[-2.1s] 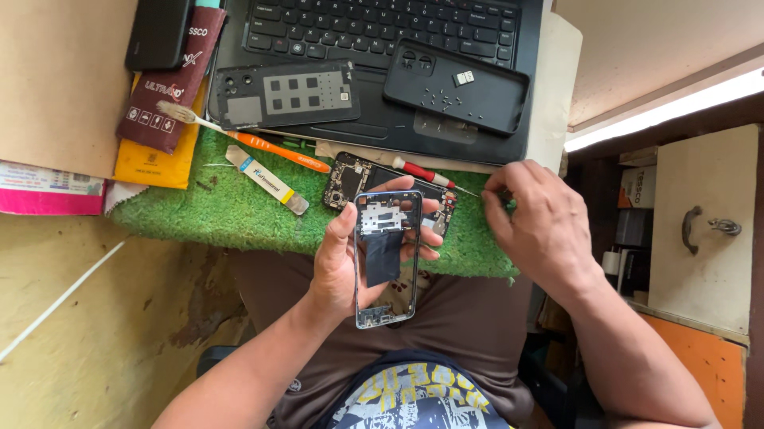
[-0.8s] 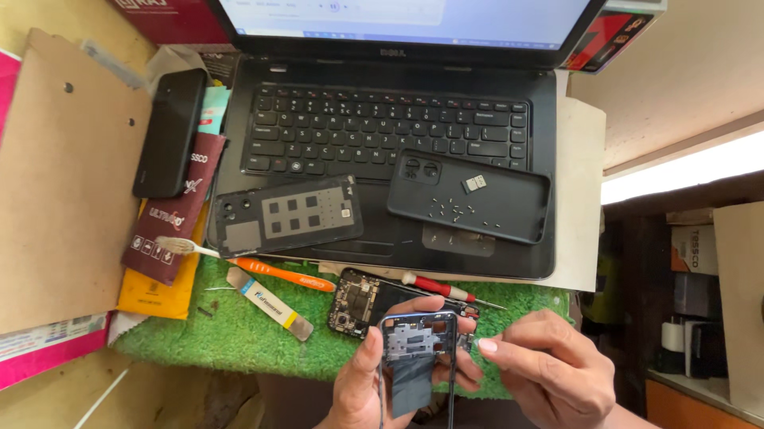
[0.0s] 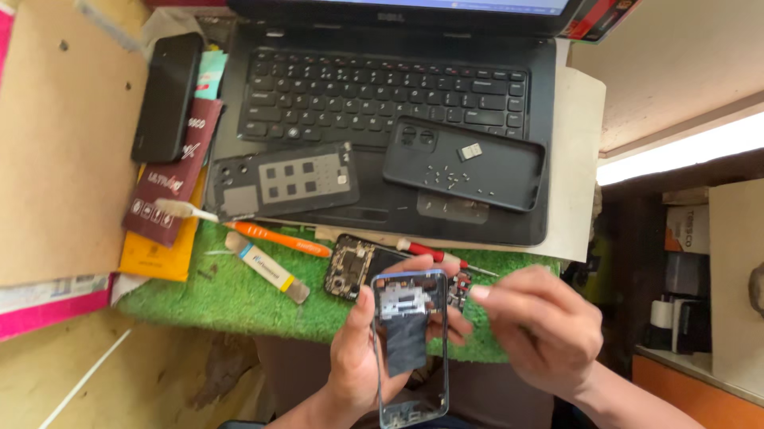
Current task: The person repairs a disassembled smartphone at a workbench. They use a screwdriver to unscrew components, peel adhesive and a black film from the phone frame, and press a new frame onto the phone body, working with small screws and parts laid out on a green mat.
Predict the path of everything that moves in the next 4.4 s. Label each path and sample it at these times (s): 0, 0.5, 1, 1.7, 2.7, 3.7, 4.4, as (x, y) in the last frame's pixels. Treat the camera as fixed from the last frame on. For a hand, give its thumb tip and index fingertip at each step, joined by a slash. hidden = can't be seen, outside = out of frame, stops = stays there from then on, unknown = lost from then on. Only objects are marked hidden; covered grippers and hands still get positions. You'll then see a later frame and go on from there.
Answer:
small metal blade with blue end: (466, 290) (438, 293) (441, 295) (443, 296) (438, 296) stops
left hand: (360, 287)/(427, 256) (371, 301)/(431, 261) (372, 319)/(436, 273) (373, 319)/(437, 276) (376, 330)/(433, 281) (373, 339)/(430, 281) (372, 335)/(429, 281)
right hand: (491, 302)/(480, 286) (456, 307)/(451, 295) (449, 312)/(446, 297) (453, 311)/(449, 298) (435, 321)/(441, 298) stops

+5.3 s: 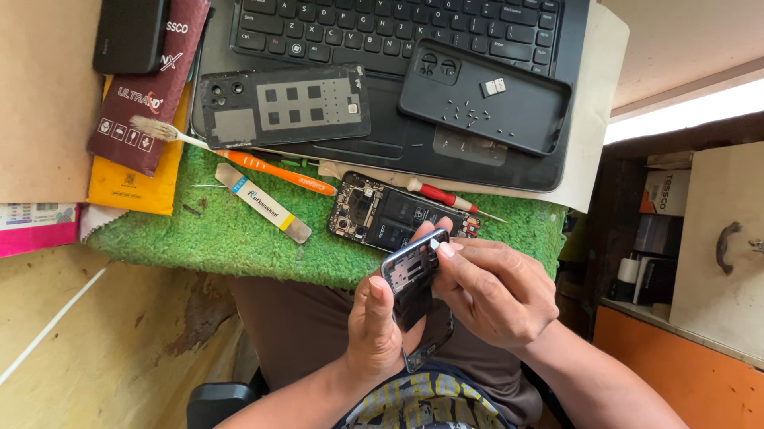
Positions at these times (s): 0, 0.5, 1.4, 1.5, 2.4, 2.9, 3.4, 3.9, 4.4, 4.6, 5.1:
small metal blade with blue end: (436, 244) (419, 262) (430, 257) (430, 257) (431, 258) (428, 260) (430, 260) (475, 228) (451, 235) stops
left hand: (372, 286)/(427, 228) (391, 285)/(427, 234) (404, 282)/(437, 233) (404, 281)/(437, 231) (405, 281)/(439, 235) (405, 281)/(441, 234) (409, 282)/(439, 236) (372, 263)/(422, 206) (381, 277)/(432, 222) stops
right hand: (435, 256)/(443, 244) (428, 274)/(429, 262) (434, 269)/(443, 255) (433, 267)/(445, 254) (435, 268)/(446, 255) (435, 269)/(444, 259) (436, 269)/(443, 256) (483, 234)/(489, 228) (454, 246)/(460, 240) stops

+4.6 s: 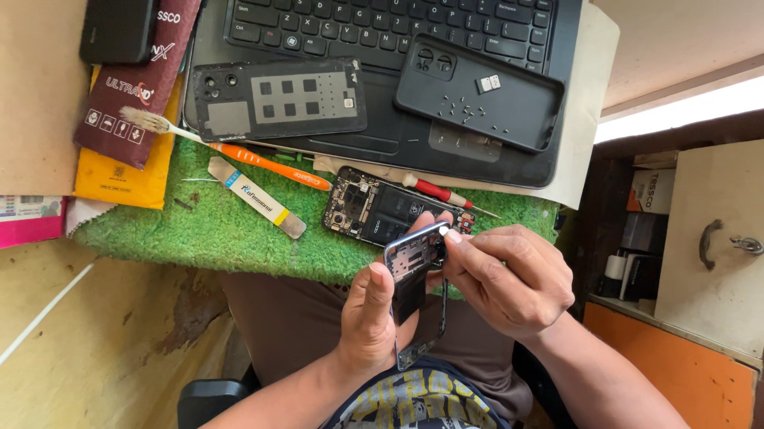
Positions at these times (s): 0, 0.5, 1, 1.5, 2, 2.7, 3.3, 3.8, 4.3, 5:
left hand: (375, 272)/(426, 219) (375, 273)/(428, 221) (377, 273)/(429, 224) (378, 273)/(430, 224) (378, 273)/(429, 224) (380, 277)/(430, 226) (381, 281)/(430, 227) (380, 277)/(429, 228) (379, 280)/(428, 226) (353, 253)/(415, 205)
right hand: (447, 243)/(454, 237) (446, 248)/(453, 236) (445, 250)/(454, 237) (444, 249)/(454, 240) (444, 248)/(454, 242) (444, 249)/(456, 238) (444, 250)/(455, 238) (441, 254)/(453, 241) (443, 247)/(452, 238) (467, 244)/(467, 230)

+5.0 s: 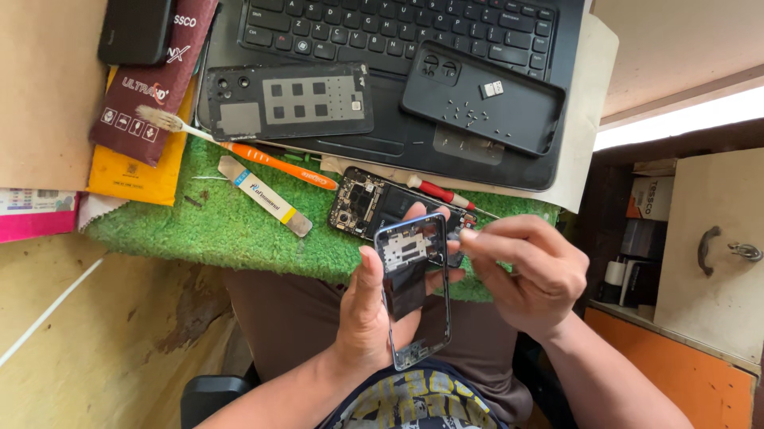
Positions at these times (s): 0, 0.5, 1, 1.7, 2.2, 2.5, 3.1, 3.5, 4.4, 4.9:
small metal blade with blue end: (455, 244) (443, 253) (436, 258) (435, 259) (440, 255) (440, 258) (447, 257) (443, 256) (435, 248) (435, 249)
left hand: (358, 252)/(418, 207) (355, 243)/(421, 224) (359, 253)/(424, 232) (364, 252)/(429, 230) (383, 238)/(427, 253) (383, 244)/(434, 245) (377, 250)/(420, 265) (379, 244)/(432, 245) (371, 250)/(425, 240) (374, 247)/(424, 236)
right hand: (469, 246)/(469, 232) (449, 261)/(455, 251) (442, 269)/(448, 259) (443, 270)/(446, 258) (451, 263)/(453, 253) (452, 261)/(454, 254) (456, 258)/(462, 251) (454, 263)/(455, 253) (449, 258)/(445, 244) (451, 259)/(446, 244)

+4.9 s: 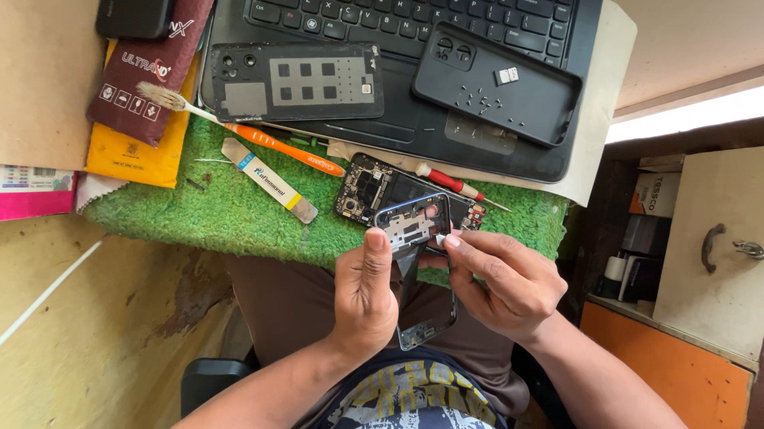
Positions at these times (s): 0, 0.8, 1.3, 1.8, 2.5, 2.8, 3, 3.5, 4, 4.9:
phone mid-frame with black film: (415, 269) (418, 268) (409, 256) (392, 240) (273, 103) (283, 85) stops
opened phone body with battery: (407, 198) (407, 198) (407, 198) (407, 198) (407, 198) (407, 198) (407, 198) (404, 202) (405, 204) (411, 219)
small metal blade with blue end: (441, 240) (443, 236) (474, 222) (490, 206) (509, 177) (502, 172) (500, 175) (500, 167) (516, 159) (487, 177)
left hand: (379, 235)/(429, 226) (378, 239)/(430, 225) (410, 241)/(421, 195) (380, 211)/(395, 203) (267, 71)/(275, 47) (281, 50)/(256, 8) (278, 53)/outside (389, 258)/(406, 160) (396, 248)/(388, 157) (371, 265)/(366, 176)
right hand: (456, 250)/(452, 234) (458, 243)/(455, 233) (488, 226)/(484, 218) (505, 219)/(504, 211) (512, 202)/(509, 184) (501, 199)/(498, 178) (495, 202)/(497, 178) (504, 197)/(499, 171) (524, 186)/(516, 162) (497, 195)/(481, 182)

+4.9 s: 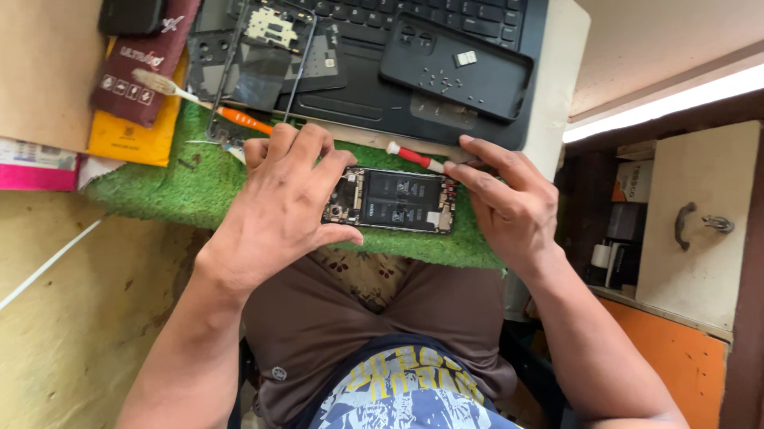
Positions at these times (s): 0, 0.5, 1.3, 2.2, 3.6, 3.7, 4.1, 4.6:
phone mid-frame with black film: (259, 74) (259, 74) (357, 140) (350, 113) (316, 73) (324, 74) (369, 125) (362, 139)
red and white screwdriver: (426, 161) (426, 161) (426, 161) (426, 161) (441, 159) (454, 149) (573, 114) (541, 144)
small metal blade with blue end: (460, 160) (437, 172) (436, 183) (431, 189) (453, 168) stops
left hand: (354, 246)/(347, 160) (358, 191)/(321, 140) (351, 203)/(339, 125) (336, 174)/(294, 91) (295, 156)/(238, 50) (309, 161)/(245, 55) (351, 171)/(354, 98) (349, 173)/(361, 118)
right hand: (471, 177)/(453, 163) (474, 179)/(451, 165) (495, 163)/(489, 148) (441, 193)/(433, 173) (479, 172)/(480, 167) (488, 170)/(492, 166) (531, 151)/(544, 148) (502, 176)/(623, 114)

